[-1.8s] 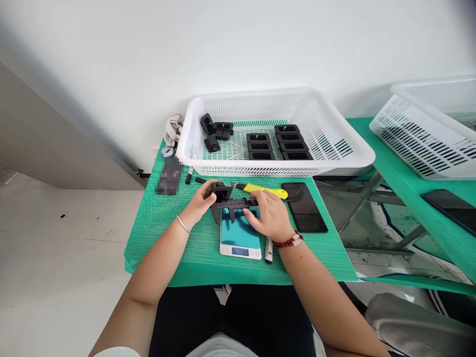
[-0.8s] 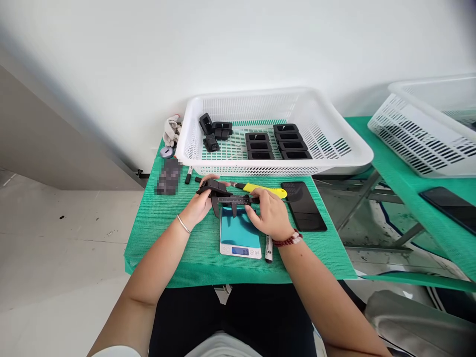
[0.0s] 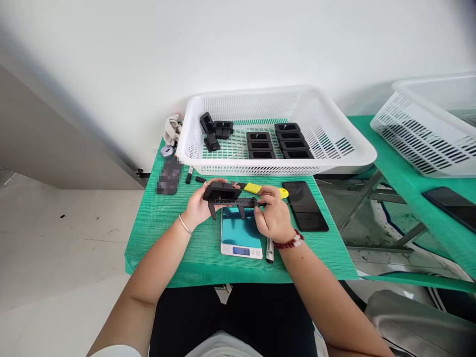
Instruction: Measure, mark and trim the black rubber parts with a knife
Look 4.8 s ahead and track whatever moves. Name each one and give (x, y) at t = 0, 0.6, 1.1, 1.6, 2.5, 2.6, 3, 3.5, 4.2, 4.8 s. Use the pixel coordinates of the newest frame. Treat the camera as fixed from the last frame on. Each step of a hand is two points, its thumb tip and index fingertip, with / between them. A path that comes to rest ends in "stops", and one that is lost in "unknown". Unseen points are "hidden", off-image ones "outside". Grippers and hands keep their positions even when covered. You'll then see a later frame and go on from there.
black rectangular rubber part: (221, 191) (208, 184) (216, 184) (220, 189) (221, 189) (221, 189) (221, 189) (222, 190) (216, 190) (215, 189)
black caliper: (239, 202) (244, 187) (248, 189) (250, 191) (252, 189) (252, 189) (254, 188) stops
left hand: (209, 180)/(226, 182) (187, 176)/(209, 171) (201, 182)/(216, 172) (214, 198)/(216, 177) (215, 195)/(216, 178) (215, 195)/(216, 178) (216, 196)/(216, 178) (216, 195)/(218, 178) (199, 175)/(227, 188) (194, 177)/(226, 188)
right hand: (257, 208)/(258, 203) (252, 201)/(258, 192) (250, 200)/(262, 190) (249, 201)/(261, 192) (255, 197)/(260, 185) (254, 197)/(263, 184) (255, 196)/(262, 189) (255, 198)/(263, 193) (260, 197)/(267, 194) (255, 199)/(264, 195)

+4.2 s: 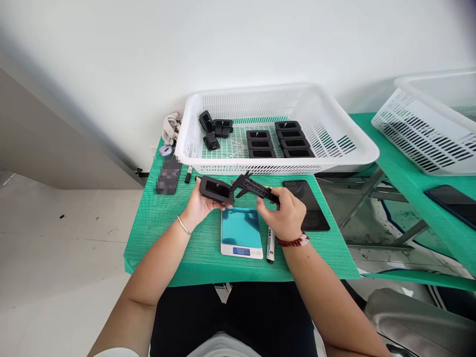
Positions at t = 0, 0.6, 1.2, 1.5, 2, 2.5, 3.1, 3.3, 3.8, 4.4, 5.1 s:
black rectangular rubber part: (216, 189) (215, 189) (215, 188) (215, 189) (218, 198) (221, 198) (226, 198) (235, 201) (240, 205) (240, 205) (202, 196)
black caliper: (259, 189) (257, 190) (257, 190) (261, 189) (259, 192) (256, 193) (261, 191) (267, 188) (258, 190) (257, 189) (246, 190)
left hand: (198, 175)/(227, 187) (194, 177)/(226, 187) (197, 181)/(225, 190) (198, 177)/(220, 190) (215, 181)/(226, 202) (217, 182)/(228, 202) (220, 188)/(232, 194) (229, 198)/(233, 195) (235, 210)/(235, 197) (234, 210)/(236, 196) (198, 180)/(206, 188)
right hand: (261, 196)/(268, 193) (256, 199)/(264, 194) (255, 198)/(264, 195) (262, 197)/(268, 194) (258, 197)/(267, 195) (254, 199)/(264, 196) (262, 199)/(269, 199) (266, 197)/(272, 196) (258, 198)/(264, 195) (254, 199)/(263, 194) (248, 197)/(254, 190)

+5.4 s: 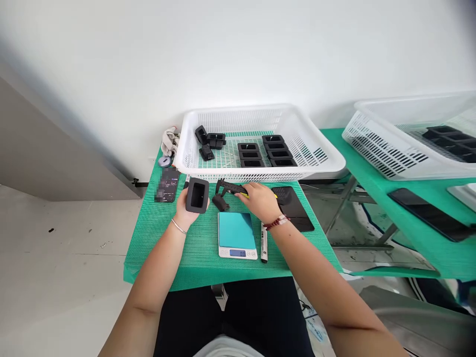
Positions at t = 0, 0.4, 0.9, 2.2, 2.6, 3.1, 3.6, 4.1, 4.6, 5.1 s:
black rectangular rubber part: (197, 195) (196, 194) (196, 193) (199, 194) (199, 194) (200, 195) (212, 196) stops
black caliper: (238, 189) (231, 182) stops
small dark folded sandpaper piece: (220, 202) (220, 202) (211, 206) (212, 208) (211, 213) (218, 203) (224, 198) (219, 195) (220, 197) (225, 197)
left hand: (191, 183)/(199, 191) (192, 184)/(205, 186) (191, 182)/(204, 186) (193, 183)/(206, 188) (193, 182)/(205, 187) (200, 185)/(201, 183) (209, 190)/(211, 183) (211, 191)/(212, 185) (215, 194)/(212, 188) (216, 196)/(214, 190)
right hand: (237, 195)/(243, 192) (230, 202)/(224, 195) (220, 210)/(207, 205) (216, 214)/(214, 213) (216, 217)/(215, 217) (223, 210)/(216, 195) (226, 202)/(226, 202) (225, 194)/(227, 181) (223, 201)/(225, 203) (225, 196)/(233, 203)

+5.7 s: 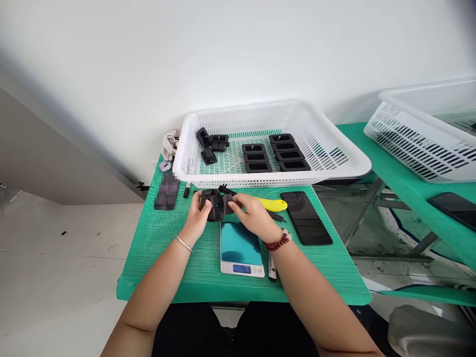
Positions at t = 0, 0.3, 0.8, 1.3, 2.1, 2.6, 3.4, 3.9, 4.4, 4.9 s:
left hand: (206, 197)/(207, 194) (207, 198)/(207, 194) (215, 205)/(211, 196) (219, 204)/(215, 198) (213, 203)/(211, 196) (212, 201)/(211, 195) (221, 206)/(214, 195) (221, 206)/(215, 195) (219, 206)/(217, 197) (211, 202)/(211, 195)
right hand: (230, 203)/(235, 211) (232, 200)/(235, 209) (226, 208)/(227, 213) (228, 205)/(232, 213) (227, 208)/(224, 210) (225, 207)/(223, 210) (229, 201)/(233, 211) (229, 202)/(234, 211) (229, 201)/(237, 213) (235, 195)/(238, 208)

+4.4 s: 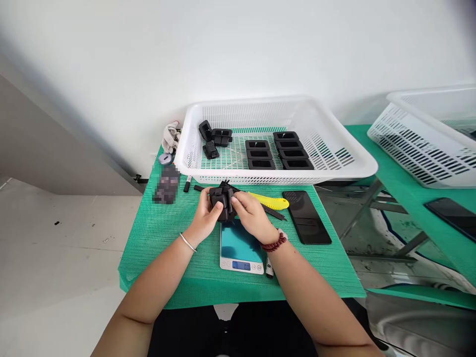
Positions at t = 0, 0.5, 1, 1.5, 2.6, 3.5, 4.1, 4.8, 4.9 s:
left hand: (221, 201)/(218, 193) (213, 197)/(212, 190) (222, 203)/(215, 191) (222, 202)/(214, 191) (225, 206)/(216, 192) (221, 201)/(216, 192) (229, 209)/(224, 192) (220, 204)/(218, 190) (221, 205)/(219, 193)
right hand: (232, 197)/(239, 209) (238, 191)/(240, 205) (229, 204)/(233, 208) (235, 200)/(238, 208) (230, 204)/(229, 205) (229, 201)/(235, 212) (235, 195)/(232, 201) (233, 200)/(232, 209) (233, 201)/(233, 212)

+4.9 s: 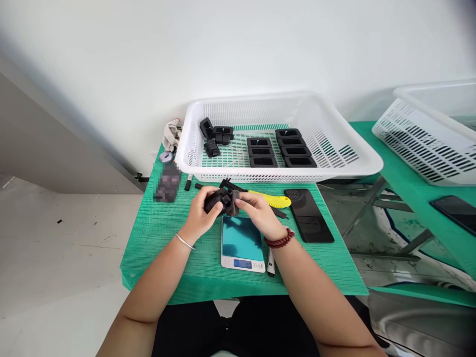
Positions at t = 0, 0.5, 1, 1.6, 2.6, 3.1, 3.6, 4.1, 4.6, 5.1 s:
left hand: (222, 203)/(220, 191) (223, 208)/(224, 203) (222, 205)/(224, 199) (220, 201)/(221, 195) (224, 206)/(224, 199) (223, 201)/(223, 193) stops

